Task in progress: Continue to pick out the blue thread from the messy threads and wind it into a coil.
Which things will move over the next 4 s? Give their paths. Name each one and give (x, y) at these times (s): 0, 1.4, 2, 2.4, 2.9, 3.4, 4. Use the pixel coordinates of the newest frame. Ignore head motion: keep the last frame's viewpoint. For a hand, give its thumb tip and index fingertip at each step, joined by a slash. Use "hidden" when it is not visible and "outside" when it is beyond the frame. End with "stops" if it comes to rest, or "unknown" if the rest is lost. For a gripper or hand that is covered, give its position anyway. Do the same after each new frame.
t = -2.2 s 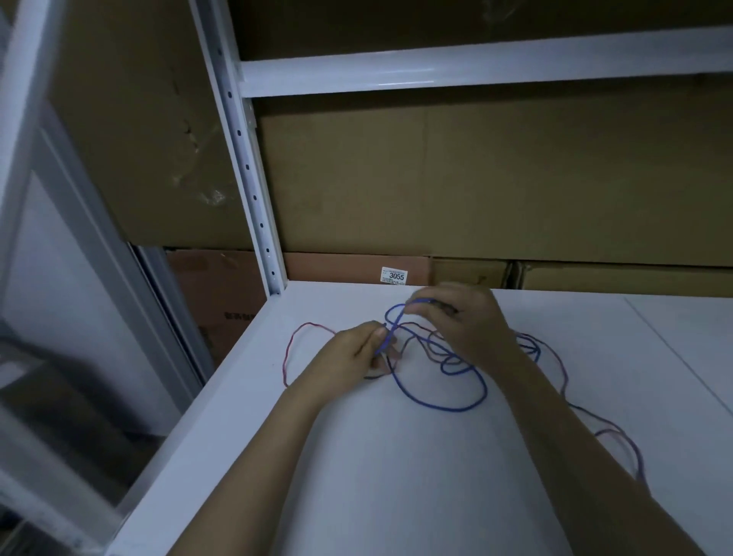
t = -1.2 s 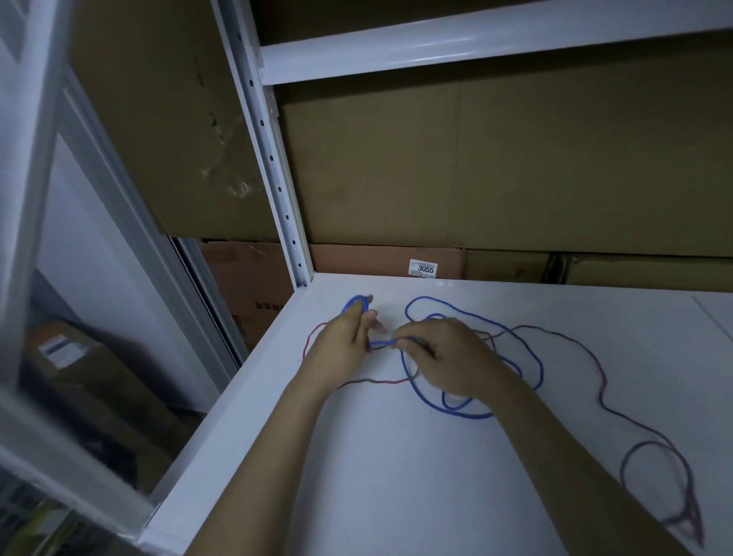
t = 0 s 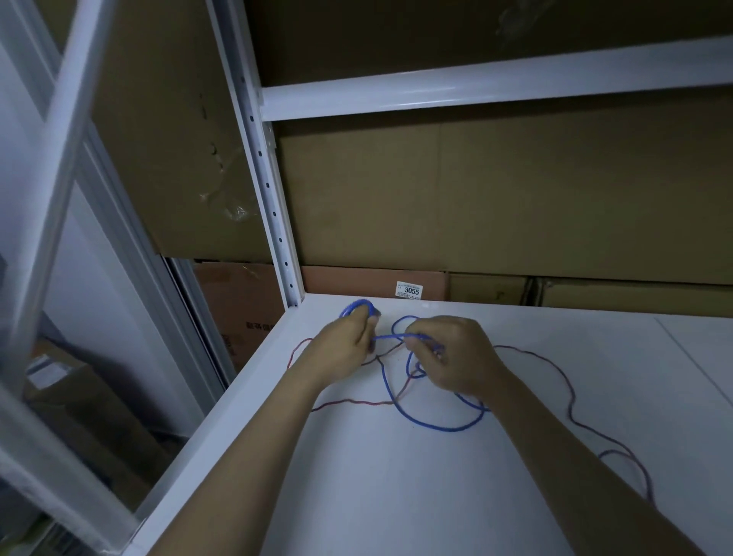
blue thread: (403, 344) (399, 319) (379, 383) (421, 352) (387, 350) (415, 351) (390, 305)
left hand: (371, 315)/(372, 325) (311, 217)/(328, 235) (316, 241)/(336, 248) (357, 300)/(335, 341) (330, 227)/(358, 235) (373, 283)/(355, 324) (351, 231)/(370, 238)
right hand: (410, 336)/(411, 346) (381, 264)/(392, 237) (323, 333)/(322, 338) (386, 301)/(385, 308) (360, 294)/(348, 288) (381, 289)/(382, 300) (367, 307)/(352, 304)

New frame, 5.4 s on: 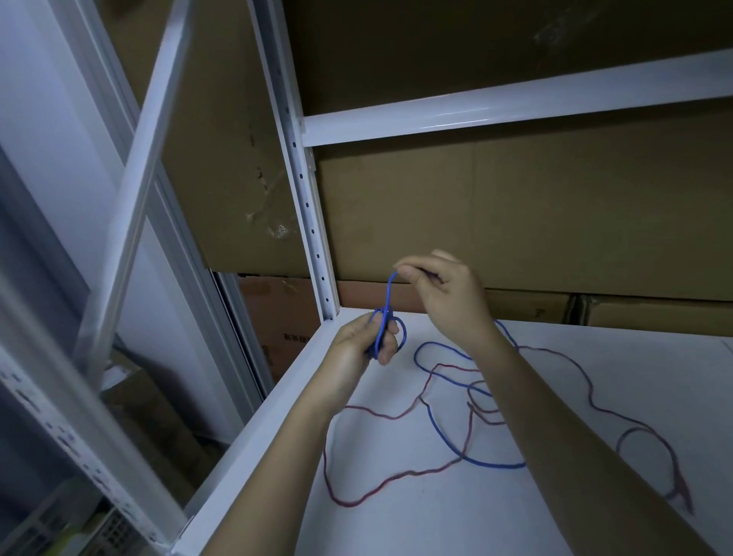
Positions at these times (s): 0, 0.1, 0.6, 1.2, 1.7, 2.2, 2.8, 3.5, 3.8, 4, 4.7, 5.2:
blue thread: (384, 330) (374, 327) (343, 313) (410, 352) (374, 306) (389, 309) (366, 304) (370, 292) (356, 289) (370, 287) (339, 313) (389, 319)
left hand: (377, 313)/(396, 334) (363, 305)/(386, 335) (336, 288)/(356, 283) (401, 319)/(421, 355) (355, 294)/(372, 321) (376, 286)/(391, 324) (381, 317)/(378, 329) (371, 292)/(379, 313) (362, 289)/(371, 311) (375, 292)/(383, 316) (327, 292)/(348, 293) (380, 296)/(388, 338)
right hand: (404, 266)/(393, 268) (400, 282)/(391, 284) (382, 358)/(377, 354) (404, 320)/(423, 322) (445, 301)/(433, 301) (429, 263)/(430, 270) (403, 349)/(401, 361) (423, 306)/(444, 340) (433, 250)/(438, 255) (454, 212)/(446, 210) (397, 358)/(396, 364) (392, 315)/(399, 314)

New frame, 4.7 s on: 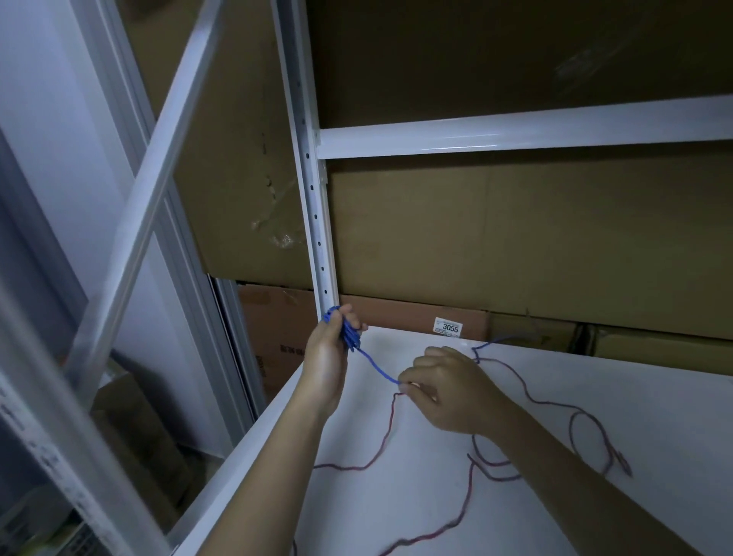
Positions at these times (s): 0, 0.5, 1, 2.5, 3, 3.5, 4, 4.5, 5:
blue thread: (348, 332) (401, 343) (398, 368) (387, 347) (391, 327) (359, 295) (386, 296) (404, 283) (363, 274)
left hand: (337, 310)/(358, 312) (393, 318)/(398, 362) (400, 340)/(385, 376) (403, 348)/(398, 374) (381, 303)/(404, 344) (369, 296)/(383, 315) (399, 280)/(392, 323) (392, 244)/(408, 297) (328, 239)/(358, 280)
right hand: (406, 384)/(404, 390) (405, 338)/(413, 338) (399, 329)/(386, 327) (428, 327)/(420, 325) (400, 328)/(376, 339) (371, 353)/(366, 368) (393, 309)/(403, 313) (409, 249)/(404, 246) (399, 250)/(382, 228)

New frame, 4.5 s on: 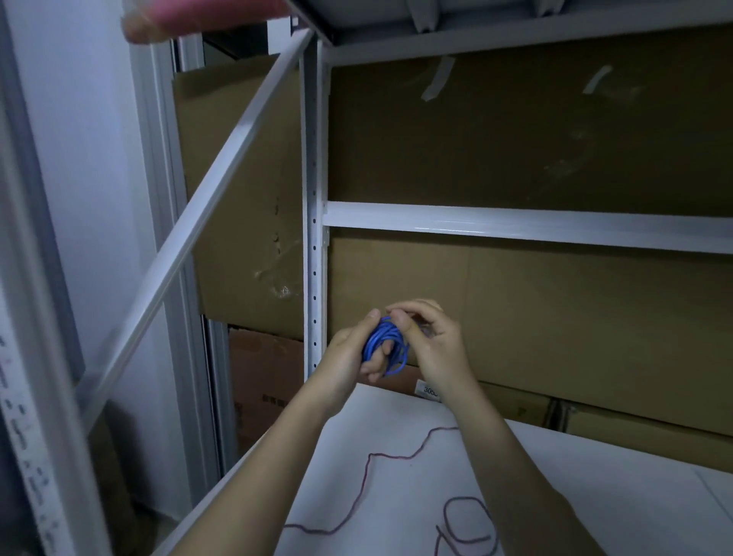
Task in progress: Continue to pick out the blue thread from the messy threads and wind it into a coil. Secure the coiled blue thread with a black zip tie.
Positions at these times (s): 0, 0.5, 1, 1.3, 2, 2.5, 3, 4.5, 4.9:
blue thread: (385, 344) (350, 333) (406, 367) (533, 378) outside outside outside outside outside
left hand: (378, 309)/(388, 357) (324, 299)/(345, 337) (372, 328)/(415, 384) (499, 351)/(544, 366) outside outside outside outside outside
right hand: (393, 314)/(388, 312) (383, 315)/(370, 295) (429, 352)/(405, 341) (552, 357)/(533, 338) outside outside outside outside outside

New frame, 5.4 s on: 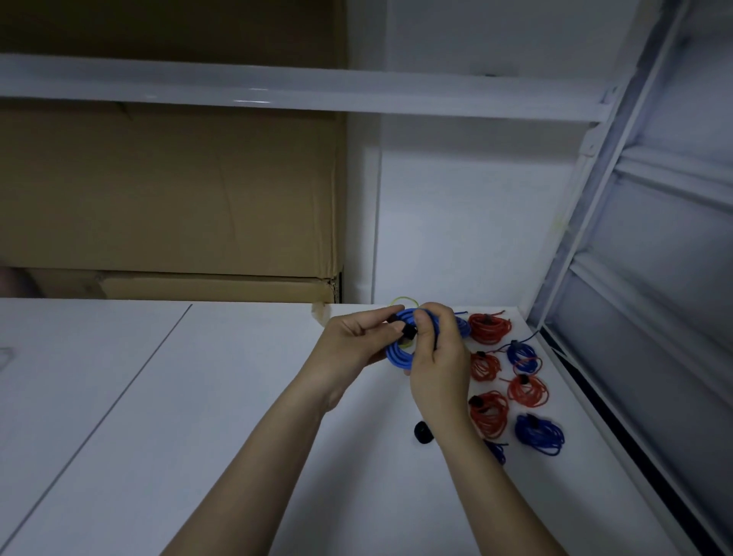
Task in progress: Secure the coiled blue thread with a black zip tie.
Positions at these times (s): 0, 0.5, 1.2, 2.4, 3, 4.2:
blue thread: (409, 339) (392, 343) (389, 391) (386, 374) (406, 362) (425, 401)
black tie strap: (407, 330) (386, 326) (391, 358) (393, 358) (393, 354) (421, 386)
left hand: (398, 328)/(408, 307) (382, 326)/(402, 308) (379, 366)/(387, 377) (387, 365)/(341, 262) (399, 368)/(396, 340) (381, 371)/(380, 362)
right hand: (421, 311)/(412, 315) (395, 336)/(386, 309) (390, 363)/(390, 359) (396, 366)/(380, 343) (401, 366)/(401, 344) (419, 373)/(443, 387)

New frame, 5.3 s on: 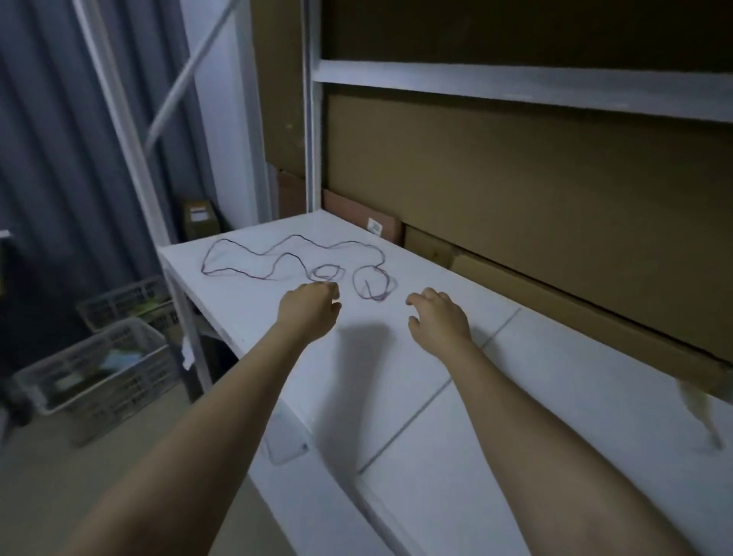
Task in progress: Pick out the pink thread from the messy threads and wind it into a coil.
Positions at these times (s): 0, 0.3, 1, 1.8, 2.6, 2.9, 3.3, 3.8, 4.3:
pink thread: (304, 261) (304, 261) (348, 278) (373, 276) (352, 269) (356, 269) (357, 272) (362, 307) (384, 312)
left hand: (336, 298)/(333, 291) (261, 258)/(258, 248) (287, 213)/(296, 206) (289, 167)/(284, 172) (291, 154)/(300, 155) (294, 157)/(307, 160) (279, 159)/(276, 172) (301, 165)/(311, 177) (296, 198)/(300, 207)
right hand: (416, 311)/(410, 296) (312, 269)/(325, 252) (300, 215)/(288, 210) (333, 214)/(333, 204) (288, 195)/(286, 193) (285, 180)/(281, 180) (316, 163)/(310, 165) (285, 199)/(284, 199) (301, 208)/(298, 216)

